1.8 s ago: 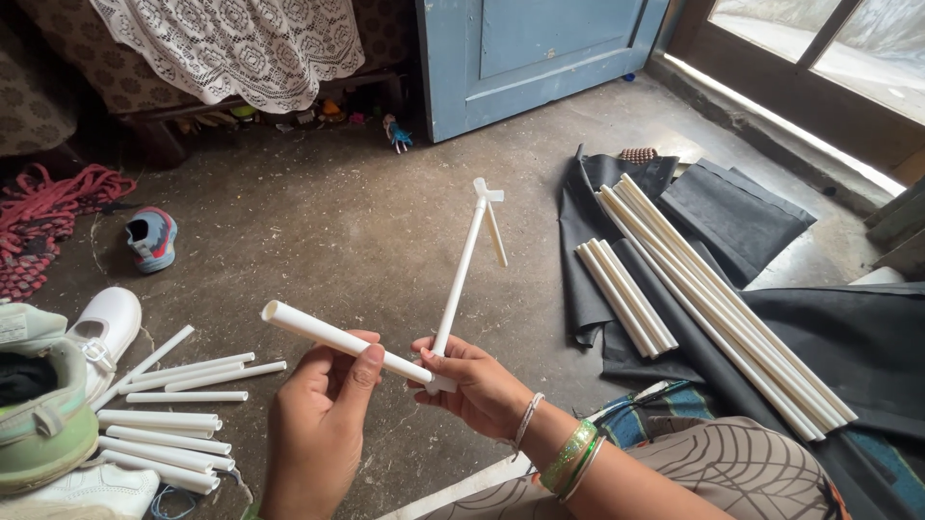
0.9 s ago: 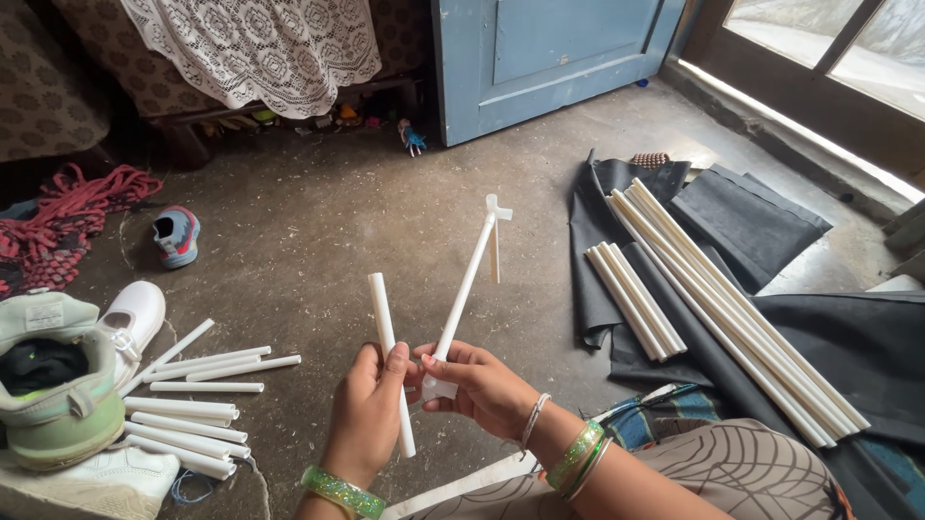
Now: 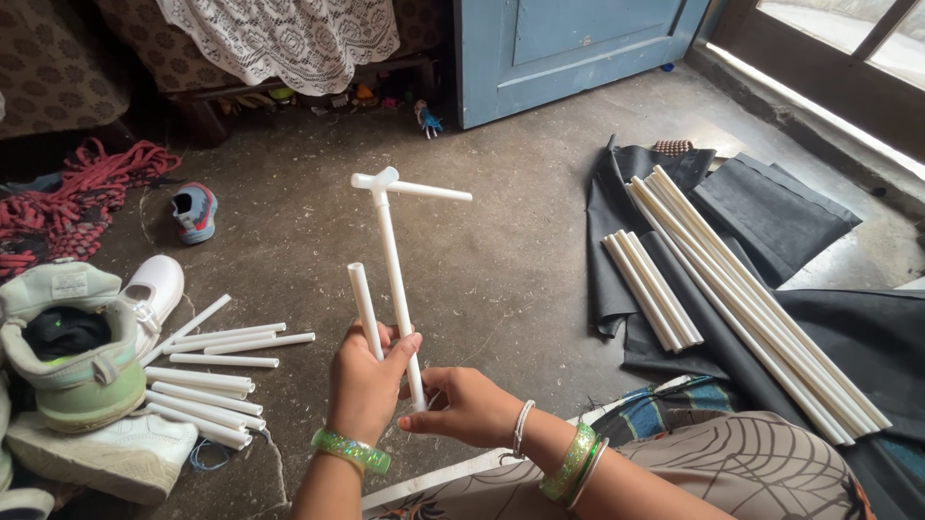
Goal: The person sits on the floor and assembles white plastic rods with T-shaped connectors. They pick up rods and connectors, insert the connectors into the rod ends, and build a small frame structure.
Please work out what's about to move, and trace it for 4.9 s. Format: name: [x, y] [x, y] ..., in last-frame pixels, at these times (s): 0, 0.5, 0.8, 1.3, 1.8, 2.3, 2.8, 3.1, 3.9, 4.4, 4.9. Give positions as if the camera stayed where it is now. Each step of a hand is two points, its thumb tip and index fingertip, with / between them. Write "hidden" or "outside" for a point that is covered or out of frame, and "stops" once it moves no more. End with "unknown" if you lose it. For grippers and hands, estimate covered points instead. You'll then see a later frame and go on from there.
short white plastic rod: [371, 332] [371, 346] [368, 341] [403, 359] [328, 387] [329, 396] stops
short white plastic rod: [431, 191] [507, 239] [505, 258] [548, 401] [518, 366] [465, 336] [444, 392] [450, 339] [460, 340] [464, 371] [479, 409]
long white plastic rod: [397, 296] [401, 335] [395, 315] [439, 357] [467, 258] [477, 248] [360, 237] [444, 236] [427, 229] [414, 261] [475, 187]
white plastic corner connector: [419, 407] [384, 445] [361, 431] [380, 329] [400, 228] [444, 201] [249, 164] [396, 171] [367, 159] [339, 200] [409, 84]
white plastic corner connector: [377, 182] [414, 225] [423, 229] [510, 338] [539, 296] [514, 304] [492, 341] [492, 319] [499, 322] [495, 344] [541, 296]
left hand: [414, 336]/[392, 346] [395, 369]/[390, 374] [382, 367]/[388, 362] [380, 375]/[384, 372] [331, 392]/[324, 379] [465, 351]/[450, 325] [476, 359]/[483, 391] [474, 352]/[461, 339] [480, 351]/[467, 353] [478, 368]/[476, 373] [470, 376]/[486, 396]
right hand: [404, 425]/[406, 401] [528, 264]/[547, 254] [576, 241]/[549, 243] [486, 312]/[486, 309] [520, 275]/[509, 274] [508, 280]/[488, 269] [481, 320]/[451, 299] [485, 297]/[464, 279] [491, 287]/[469, 275] [482, 312]/[459, 296] [533, 261]/[511, 237]

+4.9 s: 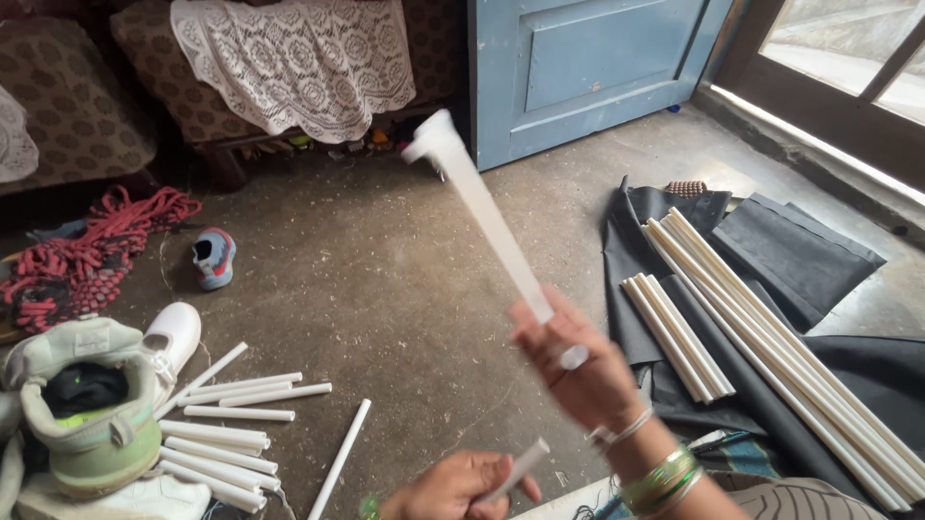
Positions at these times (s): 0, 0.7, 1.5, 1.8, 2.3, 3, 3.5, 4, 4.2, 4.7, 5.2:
short white plastic rod: [509, 480] [320, 451] outside stops
long white plastic rod: [499, 240] [464, 277] [549, 361] [581, 376] [589, 345] [569, 349] [530, 380] [560, 426] [542, 466] [515, 517] outside
white plastic corner connector: [432, 140] [419, 195] [576, 281] [642, 296] [680, 243] [643, 251] [583, 275] [571, 285] [507, 310] [448, 363] [425, 401]
white plastic corner connector: [571, 354] [500, 375] [518, 464] [523, 463] [495, 451] [490, 457] [472, 485] outside hidden hidden hidden
left hand: [495, 436]/[513, 457] [330, 467]/[312, 447] [516, 478]/[510, 456] [517, 487]/[513, 466] [478, 463]/[483, 446] [451, 449]/[433, 422] [495, 484]/[482, 445] [487, 422]/[489, 412] [443, 400]/[457, 390] [424, 389]/[430, 362] [400, 401]/[436, 362]
right hand: [562, 318]/[536, 289] [496, 377]/[478, 333] [547, 441]/[530, 369] [564, 415]/[606, 349] [547, 398]/[560, 348] [528, 400]/[536, 354] [526, 383]/[533, 347] [565, 358]/[539, 332] [534, 383]/[489, 373] [493, 431]/[445, 439] [477, 464]/[459, 503]

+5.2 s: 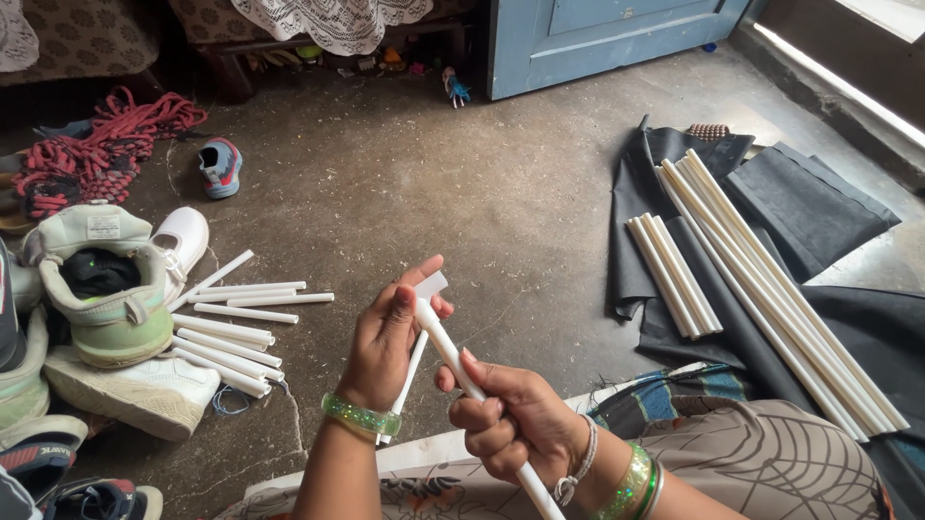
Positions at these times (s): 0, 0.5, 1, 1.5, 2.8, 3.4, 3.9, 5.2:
long white plastic rod: [490, 419] [493, 431] [508, 430] [502, 431] [469, 421] [481, 429] [492, 428] [425, 312]
white plastic corner connector: [425, 295] [426, 327] [439, 300] [433, 292] [423, 292] [431, 294] [425, 297] [291, 313]
white plastic corner connector: hidden hidden hidden outside hidden hidden hidden [553, 310]
left hand: [402, 291]/[438, 265] [427, 293]/[426, 316] [427, 291]/[448, 290] [412, 280]/[438, 280] [442, 277]/[441, 291] [418, 272]/[445, 278] [410, 269]/[427, 288] [269, 289]/[291, 293]
right hand: [470, 355]/[451, 383] [458, 375]/[446, 405] [475, 344]/[460, 370] [472, 335]/[451, 355] [446, 360]/[434, 388] [459, 344]/[445, 370] [459, 343]/[424, 356] [532, 291]/[528, 316]

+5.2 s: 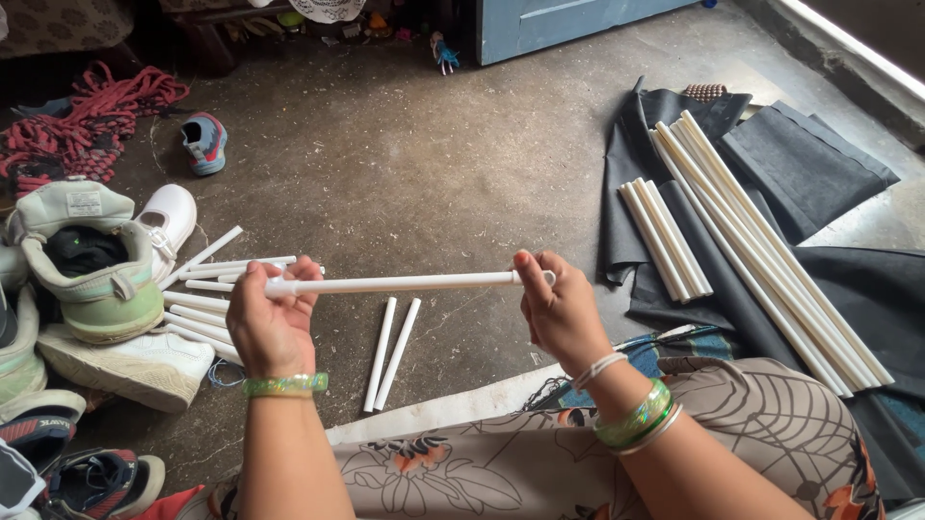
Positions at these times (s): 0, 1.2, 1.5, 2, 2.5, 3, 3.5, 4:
long white plastic rod: [412, 283] [426, 267] [431, 272] [460, 249] [585, 265] [600, 245] [624, 240] [581, 254]
white plastic corner connector: [276, 287] [290, 271] [287, 294] [324, 287] [497, 355] [503, 325] [479, 316] [429, 306]
white plastic corner connector: [539, 277] [563, 254] [568, 258] [596, 218] [685, 186] [706, 154] [724, 185] [672, 184]
left hand: [254, 265]/[277, 269] [286, 280]/[299, 249] [304, 302]/[287, 296] [362, 283]/[349, 265] [521, 334]/[487, 343] [474, 312]/[497, 348] [476, 328]/[490, 314] [436, 323]/[447, 292]
right hand: [517, 258]/[515, 284] [554, 224]/[537, 257] [568, 215]/[542, 263] [589, 206]/[585, 214] [610, 217]/[594, 268] [649, 186]/[628, 238] [675, 200]/[653, 233] [616, 205]/[595, 245]

